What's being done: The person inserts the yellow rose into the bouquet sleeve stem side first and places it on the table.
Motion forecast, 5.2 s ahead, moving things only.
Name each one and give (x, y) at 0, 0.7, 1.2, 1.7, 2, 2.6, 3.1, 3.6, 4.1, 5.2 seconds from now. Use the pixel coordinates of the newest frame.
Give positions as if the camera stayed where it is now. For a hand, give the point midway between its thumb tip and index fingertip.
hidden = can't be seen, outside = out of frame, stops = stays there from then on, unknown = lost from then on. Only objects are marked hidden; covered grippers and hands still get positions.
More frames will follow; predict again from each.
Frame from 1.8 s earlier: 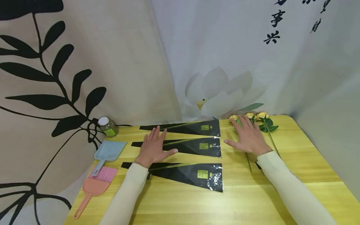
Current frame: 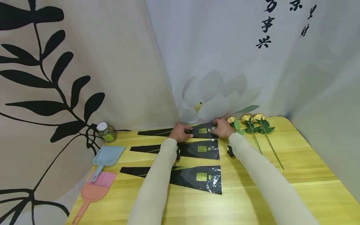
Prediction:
black bouquet sleeve: (194, 131) (194, 131) (194, 131) (196, 130) (180, 131) (181, 131) stops
left hand: (190, 132) (190, 132) (190, 132) (193, 131) (202, 125) (207, 128) (207, 125) (207, 127) stops
right hand: (209, 126) (210, 123) (211, 127) (212, 126) (212, 126) (211, 127) (206, 129) (210, 129) (212, 129) (236, 137)

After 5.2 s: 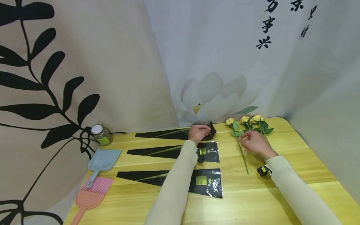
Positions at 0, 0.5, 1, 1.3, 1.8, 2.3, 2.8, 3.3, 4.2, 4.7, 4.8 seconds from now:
yellow rose: (237, 136) (237, 138) (238, 135) (237, 126) (243, 113) (238, 109) (235, 113) (234, 116) (231, 119) stops
right hand: (235, 139) (235, 150) (234, 149) (233, 141) (233, 124) (226, 117) (223, 120) (221, 122) (216, 123) (220, 119) (221, 117)

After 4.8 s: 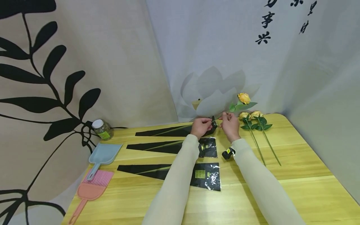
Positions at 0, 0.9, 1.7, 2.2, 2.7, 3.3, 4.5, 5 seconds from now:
yellow rose: (228, 112) (227, 113) (222, 117) (220, 116) (218, 117) (217, 116) stops
left hand: (209, 121) (208, 121) (210, 119) (211, 119) (208, 119) (208, 117) stops
right hand: (220, 113) (223, 114) (216, 118) (218, 117) (222, 116) (219, 117) (214, 117) (221, 113)

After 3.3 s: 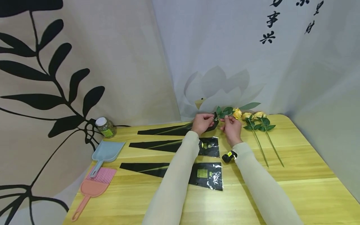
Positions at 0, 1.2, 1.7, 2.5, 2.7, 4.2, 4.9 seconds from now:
right hand: (222, 117) (216, 117) (224, 113) (221, 115) (218, 116) (208, 124) (213, 121)

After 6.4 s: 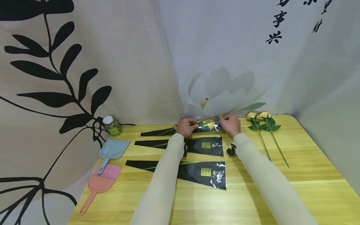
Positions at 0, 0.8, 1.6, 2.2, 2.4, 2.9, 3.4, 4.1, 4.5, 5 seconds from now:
black bouquet sleeve: (197, 127) (193, 127) (189, 129) stops
black bouquet sleeve: (191, 146) (191, 146) (191, 146) (194, 157) (193, 159) (193, 158) (200, 159) (197, 161) (196, 167) (181, 167)
left hand: (194, 123) (189, 122) (186, 135) (192, 147) (193, 147) (192, 147) (193, 146) (193, 146) (200, 143) (211, 140)
right hand: (217, 119) (221, 118) (225, 130) (215, 140) (215, 140) (216, 143) stops

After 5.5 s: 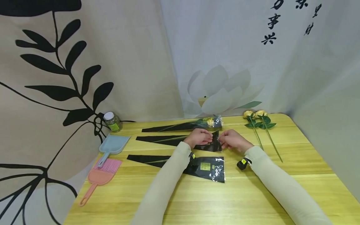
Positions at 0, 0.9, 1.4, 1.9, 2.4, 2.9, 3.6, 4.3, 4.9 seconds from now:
yellow rose: (256, 132) (256, 132) (256, 132) (256, 132) (256, 132) (256, 132) (255, 131) (252, 123) (243, 113)
right hand: (215, 139) (211, 139) (217, 140) (219, 140) (231, 135) (248, 133) (254, 142) (249, 137) (235, 126)

